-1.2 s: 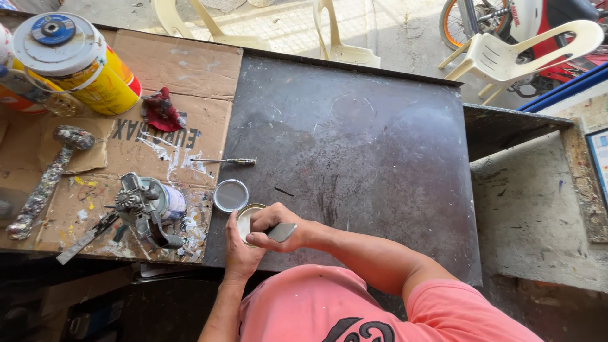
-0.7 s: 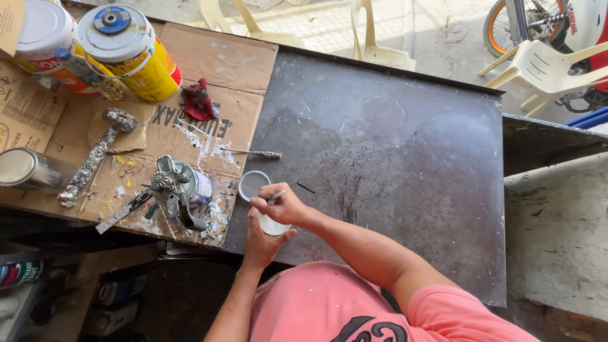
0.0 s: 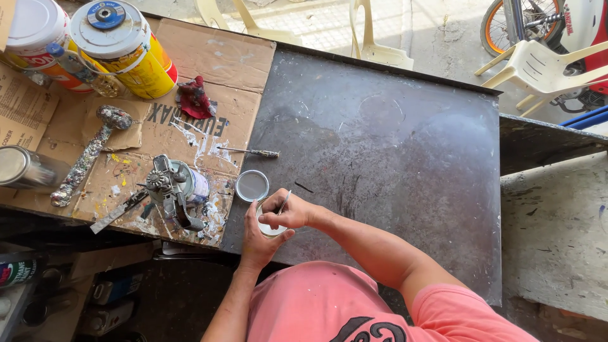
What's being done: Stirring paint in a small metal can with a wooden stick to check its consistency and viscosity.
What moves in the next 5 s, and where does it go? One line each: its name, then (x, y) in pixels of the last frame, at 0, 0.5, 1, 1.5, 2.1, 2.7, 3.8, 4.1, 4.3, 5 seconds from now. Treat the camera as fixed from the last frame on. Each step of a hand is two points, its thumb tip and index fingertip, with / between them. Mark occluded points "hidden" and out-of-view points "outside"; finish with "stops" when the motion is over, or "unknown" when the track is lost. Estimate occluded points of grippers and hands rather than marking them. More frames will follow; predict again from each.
flat stirring stick: (284, 202) (278, 213) (273, 196) (294, 212) (278, 200) (267, 203) (292, 206) (279, 196) (270, 192) (296, 196)
left hand: (293, 233)/(253, 200) (295, 234)/(256, 201) (294, 233)/(256, 203) (292, 234)/(255, 200) (292, 233)/(254, 200) (293, 231)/(262, 213) (294, 235)/(250, 201) stops
right hand: (260, 220)/(275, 228) (249, 225)/(269, 226) (251, 202)/(264, 214) (264, 211)/(278, 223) (256, 199)/(264, 209) (246, 220)/(262, 224) (258, 210)/(270, 221) (251, 202)/(258, 216) (244, 206)/(257, 221) (262, 210)/(276, 225)

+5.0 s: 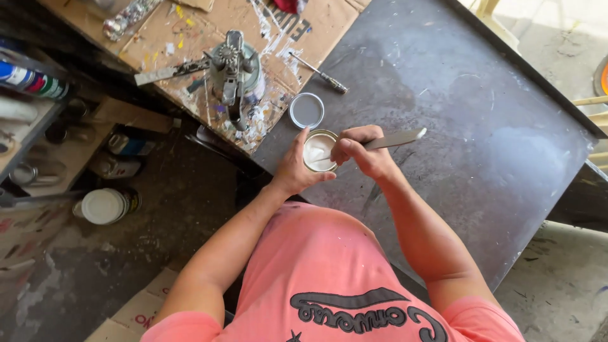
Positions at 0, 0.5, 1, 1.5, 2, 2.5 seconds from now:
flat stirring stick: (378, 143) (348, 130) (358, 152) (339, 148) (365, 123) (357, 152)
right hand: (336, 141)/(339, 163) (313, 122)/(317, 144) (322, 145)/(328, 164) (306, 145)/(313, 153) (340, 109)/(335, 135) (321, 140)/(321, 152)

